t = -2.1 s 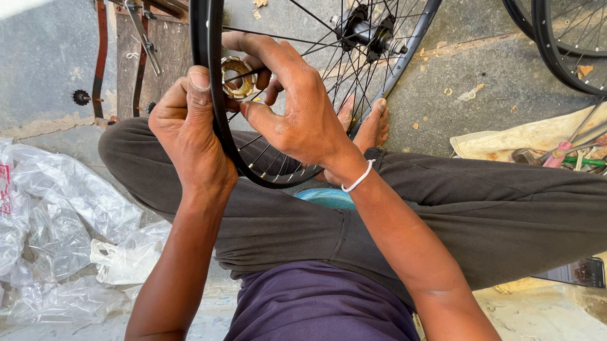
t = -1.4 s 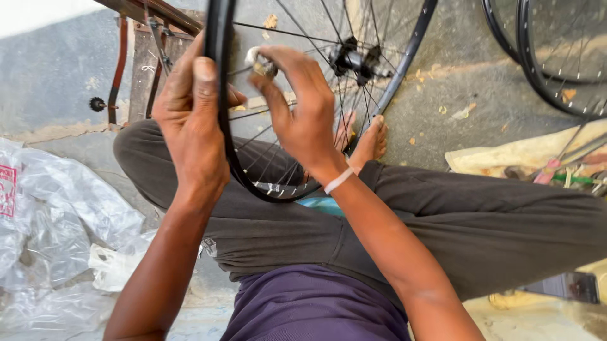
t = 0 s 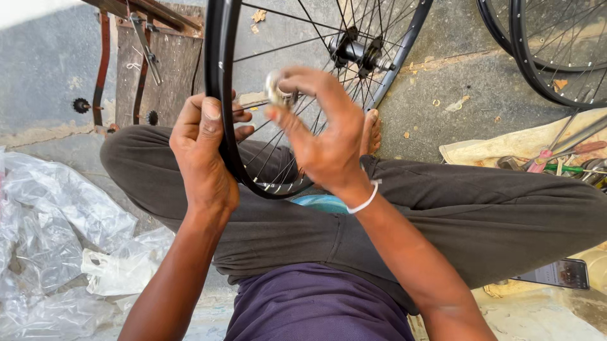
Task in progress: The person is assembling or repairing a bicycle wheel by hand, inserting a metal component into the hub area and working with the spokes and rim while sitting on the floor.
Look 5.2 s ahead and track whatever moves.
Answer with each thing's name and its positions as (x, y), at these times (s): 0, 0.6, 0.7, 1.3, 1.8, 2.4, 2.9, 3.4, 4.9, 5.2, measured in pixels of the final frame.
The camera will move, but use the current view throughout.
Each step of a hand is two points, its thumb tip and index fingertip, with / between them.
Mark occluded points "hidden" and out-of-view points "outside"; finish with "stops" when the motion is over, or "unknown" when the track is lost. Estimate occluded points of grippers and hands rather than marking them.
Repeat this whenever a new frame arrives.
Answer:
black spoked bicycle wheel: (353, 51) (353, 56) (354, 55) (356, 54) (350, 54) (355, 53) (354, 55) (356, 55) (358, 63) (360, 58)
round metal spoke wrench: (281, 88) (240, 107) (242, 111) (239, 115) (233, 110) (240, 111) (242, 111) (241, 109) (252, 47) (264, 86)
left hand: (210, 106)/(225, 99) (204, 103)/(224, 101) (206, 104)/(223, 99) (200, 100)/(215, 108) (192, 103)/(215, 103) (204, 103)/(220, 105) (205, 104)/(222, 110) (207, 103)/(218, 105) (207, 93)/(223, 73) (197, 86)/(212, 82)
right hand: (268, 110)/(279, 85) (252, 121)/(247, 106) (257, 128)/(258, 122) (243, 124)/(235, 75) (237, 135)/(229, 91) (245, 121)/(244, 65) (238, 132)/(238, 94) (250, 115)/(245, 66) (262, 45)/(267, 43) (261, 104)/(268, 78)

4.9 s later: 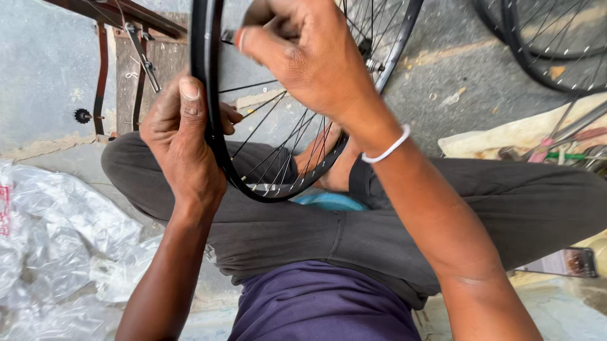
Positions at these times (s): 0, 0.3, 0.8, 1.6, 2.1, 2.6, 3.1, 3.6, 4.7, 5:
black spoked bicycle wheel: (343, 52) (346, 48) (346, 47) (269, 53) (277, 47) (278, 47) (278, 57) (292, 47) (282, 50) (283, 50)
round metal spoke wrench: (237, 38) (252, 77) (215, 91) (185, 101) (178, 97) (185, 97) (198, 100) (194, 108) (184, 106) (184, 104)
left hand: (194, 85)/(209, 66) (184, 79)/(199, 77) (172, 83)/(200, 89) (141, 95)/(164, 102) (142, 98)/(167, 105) (162, 124)/(167, 114) (154, 109)/(155, 81) (154, 106)/(178, 104) (146, 103)/(173, 106) (145, 102)/(174, 108)
right hand: (247, 35)/(253, 33) (249, 96)/(255, 70) (218, 95)/(215, 66) (177, 109)/(172, 80) (187, 120)/(167, 70) (174, 107)/(158, 69) (194, 111)/(207, 80) (202, 117)/(205, 94) (201, 124)/(180, 91) (198, 121)/(184, 99)

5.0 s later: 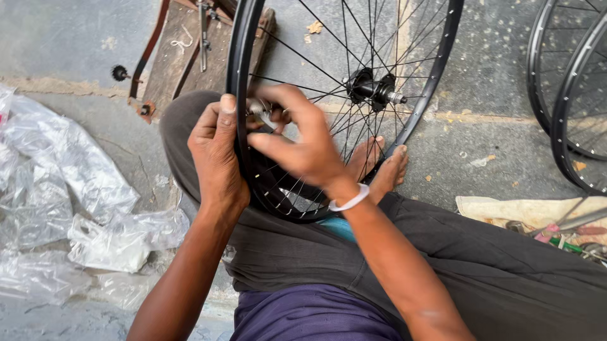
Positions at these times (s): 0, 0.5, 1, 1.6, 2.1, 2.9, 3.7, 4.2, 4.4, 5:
black spoked bicycle wheel: (368, 88) (370, 87) (374, 98) (377, 92) (377, 88) (385, 92) (378, 87) (378, 89) (378, 84) (385, 85)
round metal spoke wrench: (260, 112) (262, 111) (316, 67) (258, 106) (255, 108) (288, 107) (276, 138) (270, 145) (269, 140) (279, 144)
left hand: (224, 100)/(244, 110) (229, 100)/(246, 108) (236, 113)/(240, 74) (221, 96)/(241, 99) (223, 92)/(239, 101) (251, 146)/(253, 130) (242, 135)/(254, 134) (240, 138)/(253, 140) (238, 133)/(252, 135) (243, 140)/(253, 141)
right hand: (266, 131)/(262, 108) (264, 114)/(263, 86) (302, 81)/(303, 77) (273, 134)/(252, 89) (250, 122)/(251, 80) (280, 126)/(275, 91) (278, 161)/(277, 132) (272, 151)/(270, 113) (271, 156)/(273, 113) (285, 152)/(292, 137)

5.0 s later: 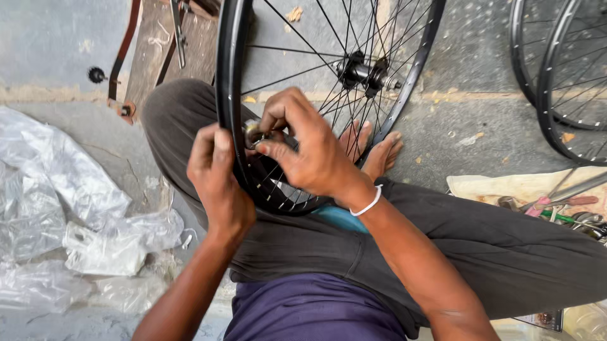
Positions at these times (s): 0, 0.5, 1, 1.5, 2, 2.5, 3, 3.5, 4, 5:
black spoked bicycle wheel: (360, 72) (381, 90) (373, 81) (364, 73) (364, 78) (367, 79) (367, 85) (364, 75) (366, 71) (366, 78)
round metal spoke wrench: (258, 138) (277, 60) (300, 62) (237, 105) (241, 112) (254, 98) (261, 94) (281, 83) (256, 93) (258, 94)
left hand: (222, 136)/(233, 137) (235, 48)/(258, 60) (212, 76)/(223, 66) (200, 101)/(224, 110) (208, 94)/(225, 100) (221, 93)/(233, 94) (229, 97)/(240, 86) (227, 81)/(229, 46) (221, 86)/(236, 93) (227, 79)/(245, 84)
right hand: (265, 146)/(271, 130) (267, 65)/(283, 42) (295, 63)/(295, 59) (252, 141)/(238, 86) (239, 123)/(237, 83) (256, 110)/(266, 74) (257, 103)/(266, 80) (284, 100)/(296, 77) (266, 110)/(260, 87) (263, 101)/(269, 63)

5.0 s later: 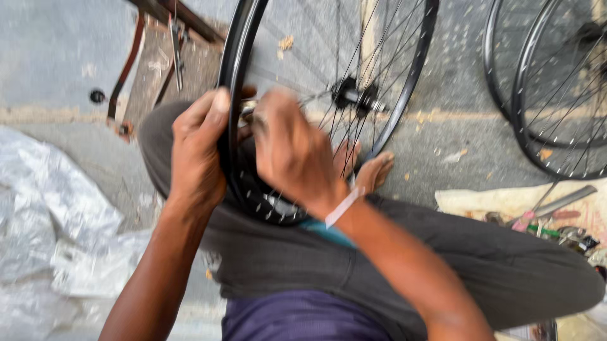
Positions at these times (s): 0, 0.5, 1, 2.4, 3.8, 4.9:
black spoked bicycle wheel: (352, 96) (354, 97) (357, 106) (366, 104) (368, 87) (371, 101)
round metal spoke wrench: (249, 111) (251, 108) (257, 117) (279, 74) (248, 112) (271, 123)
left hand: (221, 97)/(238, 102) (222, 96)/(239, 96) (227, 105)/(245, 101) (239, 101)/(249, 85) (215, 103)/(224, 107) (243, 102)/(253, 103)
right hand: (255, 117)/(260, 83) (252, 117)/(259, 93) (255, 127)/(263, 115) (265, 77)/(273, 64) (246, 108)/(250, 76) (270, 117)/(276, 90)

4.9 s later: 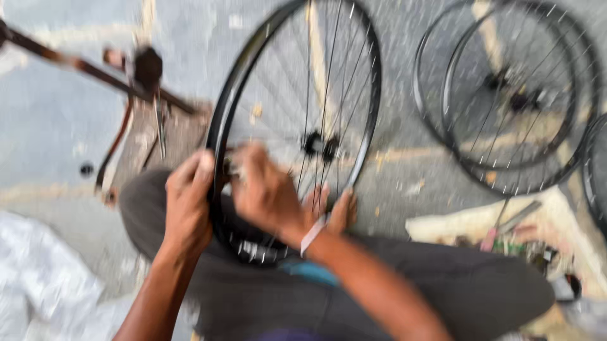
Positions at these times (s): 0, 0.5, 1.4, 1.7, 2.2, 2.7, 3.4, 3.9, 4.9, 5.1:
black spoked bicycle wheel: (318, 144) (308, 128) (306, 130) (309, 130) (311, 129) (319, 130) (325, 130) (331, 136) (316, 138) (322, 142)
round metal spoke wrench: (234, 170) (262, 158) (220, 179) (224, 180) (230, 178) (236, 168) (238, 168) (248, 170) (271, 132) (259, 157)
left hand: (209, 156)/(219, 155) (194, 166)/(212, 159) (189, 173)/(203, 174) (196, 173)/(208, 176) (201, 170)/(210, 175) (211, 170)/(220, 171) (214, 159)/(223, 169) (225, 167)/(238, 161) (229, 162)/(235, 139) (218, 144)/(224, 129)
right hand: (234, 165)/(235, 143) (261, 166)/(274, 145) (219, 195)/(215, 157) (223, 185)/(220, 148) (223, 187)/(225, 156) (239, 185)/(239, 163) (237, 181)/(233, 150) (245, 181)/(252, 172) (269, 143)/(278, 135) (253, 163)/(262, 149)

